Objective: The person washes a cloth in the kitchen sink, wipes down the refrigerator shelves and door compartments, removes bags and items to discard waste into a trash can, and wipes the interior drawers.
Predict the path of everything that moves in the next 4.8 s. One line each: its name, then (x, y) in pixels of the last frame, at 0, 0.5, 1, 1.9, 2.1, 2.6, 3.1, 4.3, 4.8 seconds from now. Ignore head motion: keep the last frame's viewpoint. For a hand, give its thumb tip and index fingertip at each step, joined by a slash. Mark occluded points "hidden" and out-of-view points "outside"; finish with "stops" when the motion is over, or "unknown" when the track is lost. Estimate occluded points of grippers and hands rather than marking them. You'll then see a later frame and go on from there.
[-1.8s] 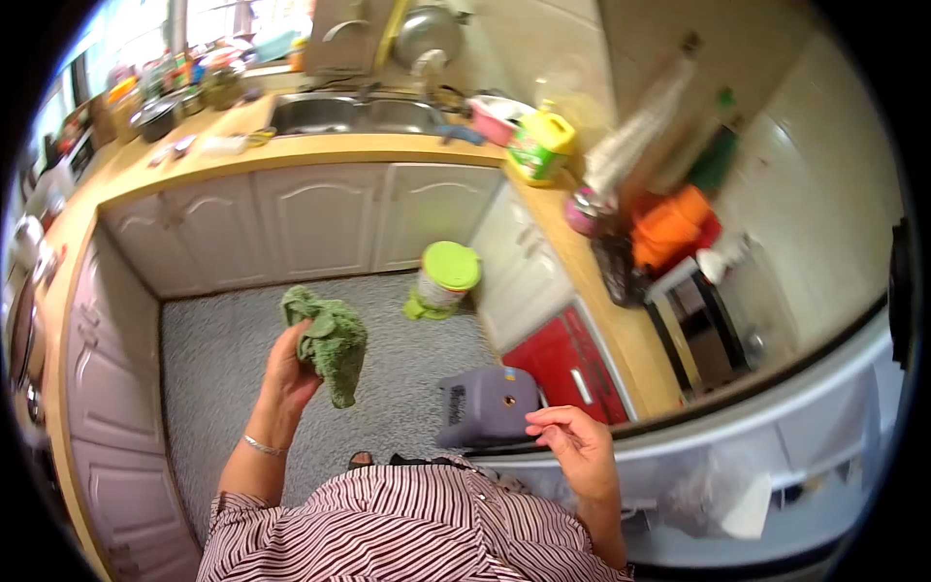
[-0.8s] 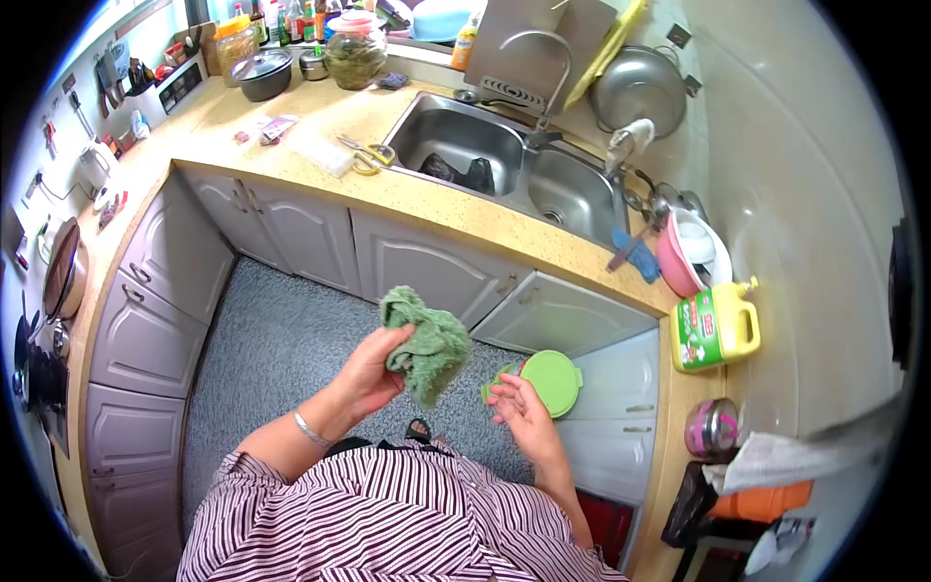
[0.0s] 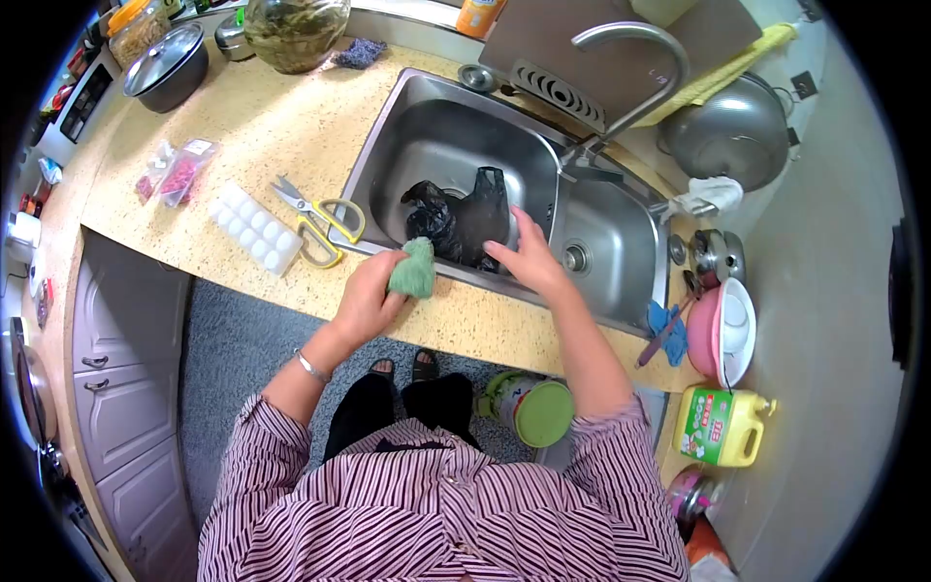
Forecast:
green cloth: (415, 271) (420, 268) (418, 272) (402, 262) (381, 252) (380, 253) (414, 267) (470, 168) (444, 144)
black plastic bag: (460, 218) (436, 236) (620, 260) (531, 435) (546, 419) (543, 421) (540, 422) hidden hidden
metal faucet handle: (591, 172) (591, 172) (591, 172) (591, 172) (591, 172) (591, 172) (591, 172) (591, 175) (571, 148)
left hand: (407, 288)/(407, 258) (416, 288)/(415, 257) (408, 286)/(412, 259) (389, 277)/(399, 246) (372, 267)/(376, 236) (383, 272)/(370, 233) (409, 281)/(412, 252) (444, 151)/(462, 149) (411, 132)/(446, 127)
right hand: (489, 246)/(515, 208) (448, 241)/(443, 232) (635, 267)/(636, 249) (538, 442)/(539, 436) (563, 424)/(557, 423) (536, 401)/(539, 398) (536, 410)/(536, 409) (605, 184)/(610, 174) (489, 142)/(484, 140)

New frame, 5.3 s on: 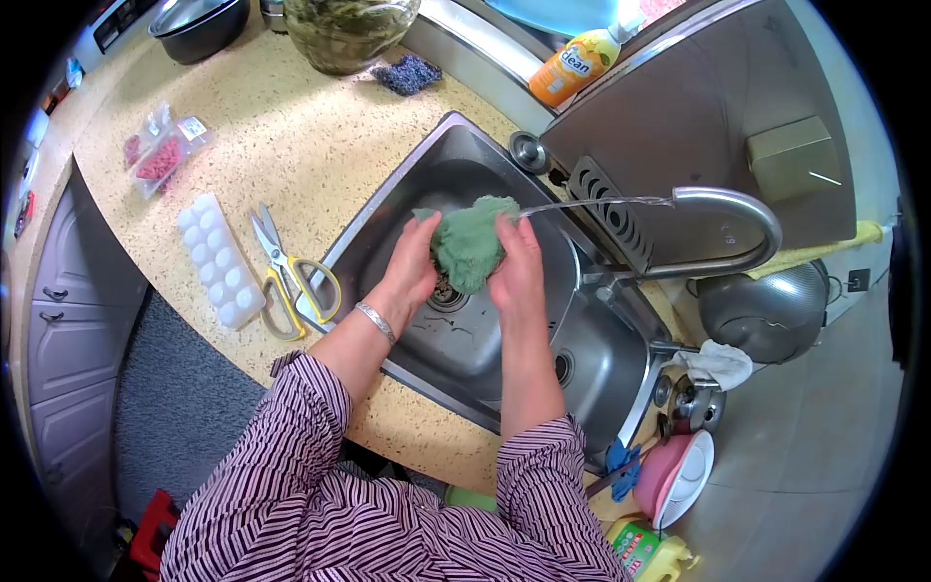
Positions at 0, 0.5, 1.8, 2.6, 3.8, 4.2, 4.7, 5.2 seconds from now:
green cloth: (470, 242) (458, 254) (446, 248) (443, 273) (445, 269) (480, 262) (457, 272) (500, 273)
left hand: (440, 216)/(441, 212) (447, 218)/(473, 223) (424, 212)/(446, 214) (428, 220)/(434, 224) (453, 235)/(472, 252) (465, 231)/(465, 225) (452, 229)/(482, 238) (493, 251)/(474, 238)
right hand: (505, 218)/(501, 205) (517, 272)/(524, 252) (583, 298)/(581, 296) (429, 267)/(436, 257) (427, 252)/(444, 249) (513, 229)/(507, 235) (462, 247)/(471, 226) (532, 246)/(525, 253)

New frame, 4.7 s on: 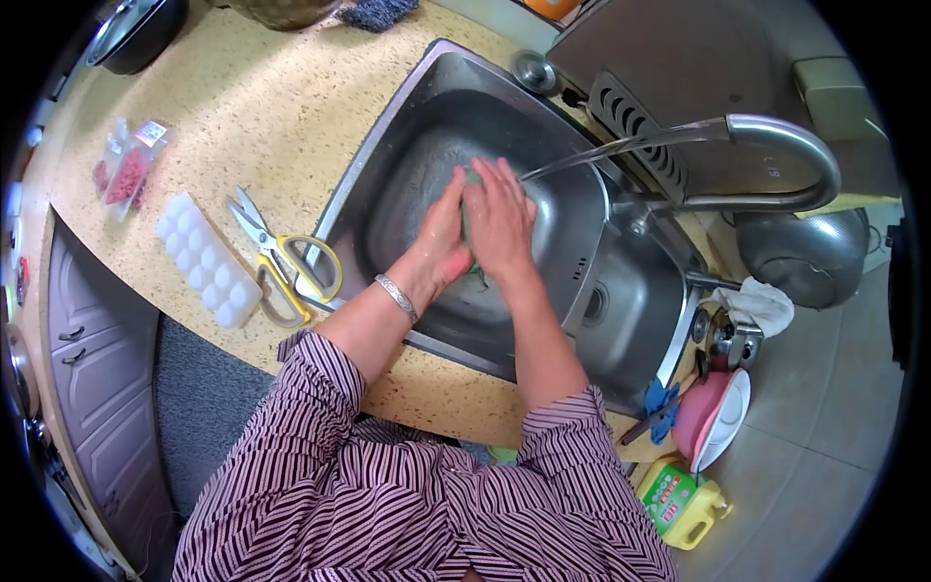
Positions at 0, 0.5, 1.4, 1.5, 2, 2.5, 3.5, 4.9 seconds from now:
green cloth: (468, 218) (518, 214) (511, 197) (505, 191) (483, 229) (486, 221) (519, 263) (483, 218)
left hand: (456, 170)/(493, 175) (507, 191)/(484, 177) (463, 159)/(475, 168) (482, 167)/(479, 165) (466, 161)/(454, 178) (463, 178)/(489, 191) (454, 163)/(440, 143) (464, 173)/(477, 182)
right hand: (470, 190)/(478, 164) (553, 181)/(545, 189) (552, 168)/(542, 156) (537, 170)/(526, 151) (486, 233)/(484, 209) (509, 174)/(518, 181) (495, 309)/(483, 306) (500, 209)/(480, 202)

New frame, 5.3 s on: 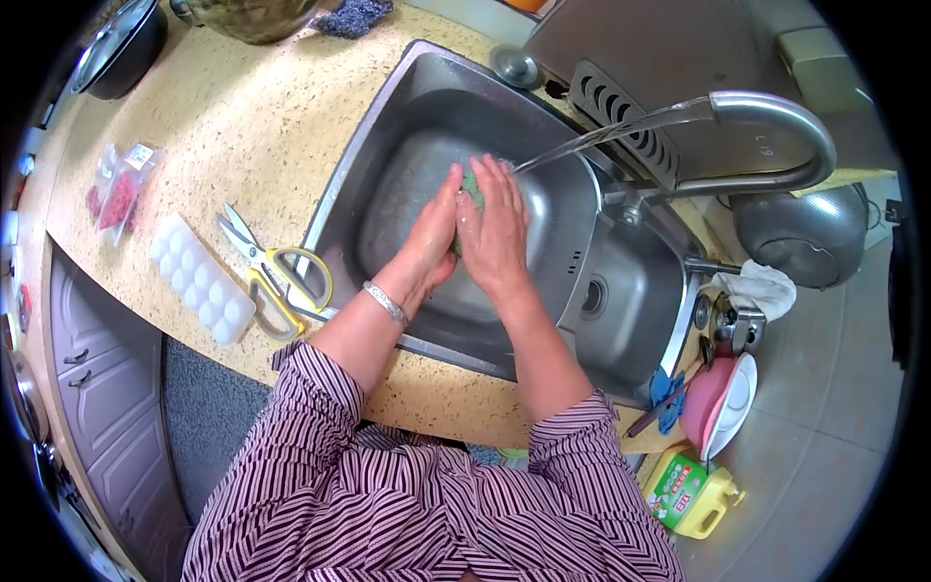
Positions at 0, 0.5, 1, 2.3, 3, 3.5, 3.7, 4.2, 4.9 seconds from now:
green cloth: (470, 196) (465, 184) (469, 230) (506, 274) (525, 278) (491, 331) (477, 356) (500, 274) (486, 250)
left hand: (456, 167)/(483, 179) (437, 172)/(463, 179) (447, 173)/(476, 193) (467, 258)/(442, 214) (459, 258)/(494, 260) (507, 382)/(519, 348) (490, 353)/(520, 344) (523, 311)/(513, 311) (485, 289)/(478, 272)
right hand: (463, 195)/(484, 164) (448, 171)/(443, 164) (466, 168)/(458, 177) (544, 284)/(549, 282) (590, 353)/(601, 332) (497, 282)/(497, 266) (490, 337)/(464, 281) (472, 216)/(459, 199) (485, 201)/(479, 202)

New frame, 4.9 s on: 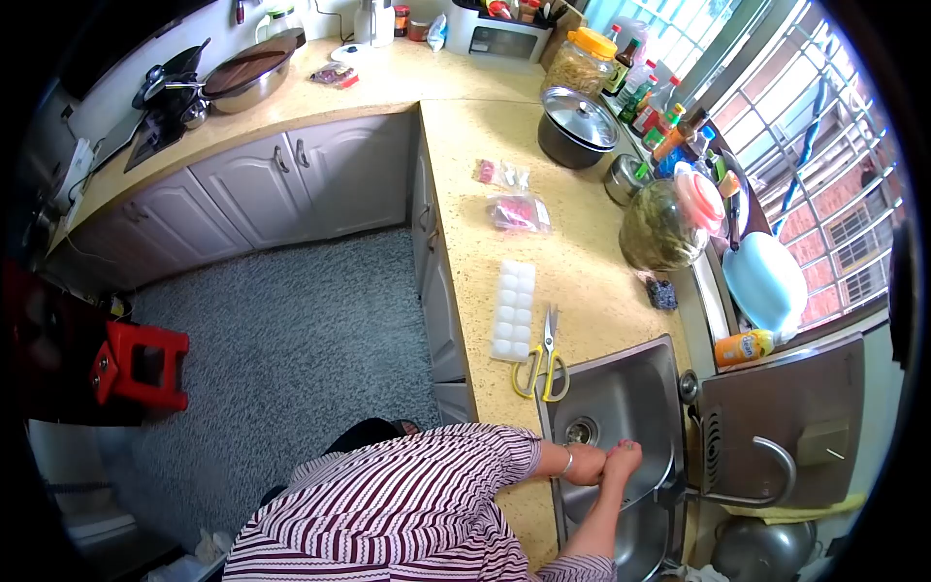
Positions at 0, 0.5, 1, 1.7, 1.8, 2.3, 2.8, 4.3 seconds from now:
green cloth: (608, 463) (628, 458) (623, 455) (642, 478) (652, 459) (408, 410) (205, 314) hidden
left hand: (600, 479)/(598, 469) (615, 465)/(615, 445) (652, 442)/(659, 462) (594, 492)/(651, 477) (551, 481)/(624, 484) (303, 326)/(306, 288) (175, 424)/(165, 399) unknown
right hand: (626, 439)/(622, 438) (655, 476)/(651, 463) (638, 475)/(653, 453) (651, 460)/(651, 435) (646, 436)/(646, 411) (421, 275)/(422, 253) (157, 328)/(161, 315) unknown

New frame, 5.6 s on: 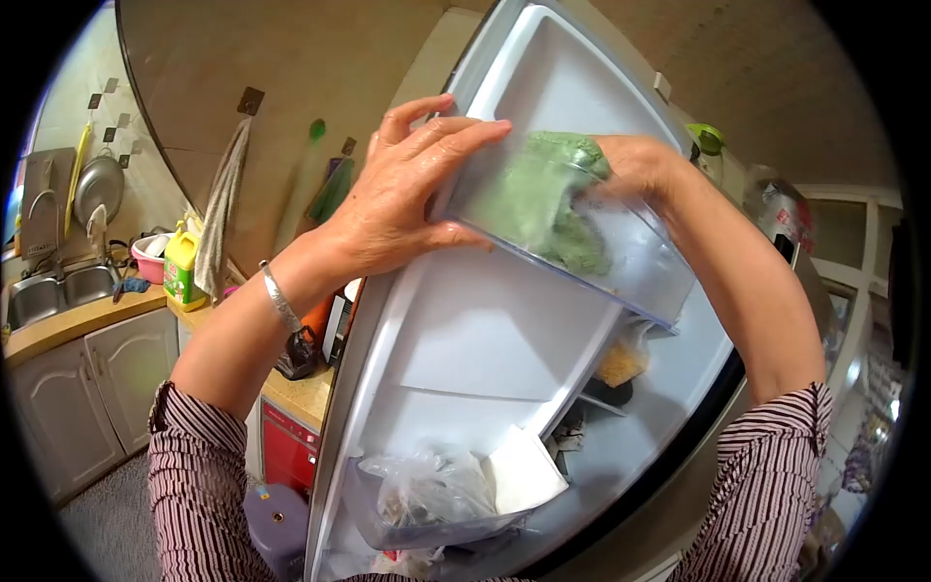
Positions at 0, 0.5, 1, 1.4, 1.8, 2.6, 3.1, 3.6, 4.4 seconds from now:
green cloth: (541, 196) (588, 236) (619, 256) (646, 271) (643, 276) (589, 247) (592, 164) (526, 217) (622, 267)
left hand: (471, 239)/(511, 128) (474, 248)/(508, 134) (480, 257)/(505, 132) (656, 142)/(667, 127) (675, 264)/(657, 246) (598, 229)/(596, 243) (611, 135)/(602, 153) (535, 223)/(501, 187) (622, 245)/(627, 233)
right hand: (565, 213)/(526, 191) (614, 165)/(583, 208) (638, 182)/(618, 229) (705, 192)/(688, 192) (714, 288)/(705, 269) (687, 282)/(691, 268) (690, 282)/(693, 263) (691, 280)/(694, 263) (676, 291)/(673, 282)

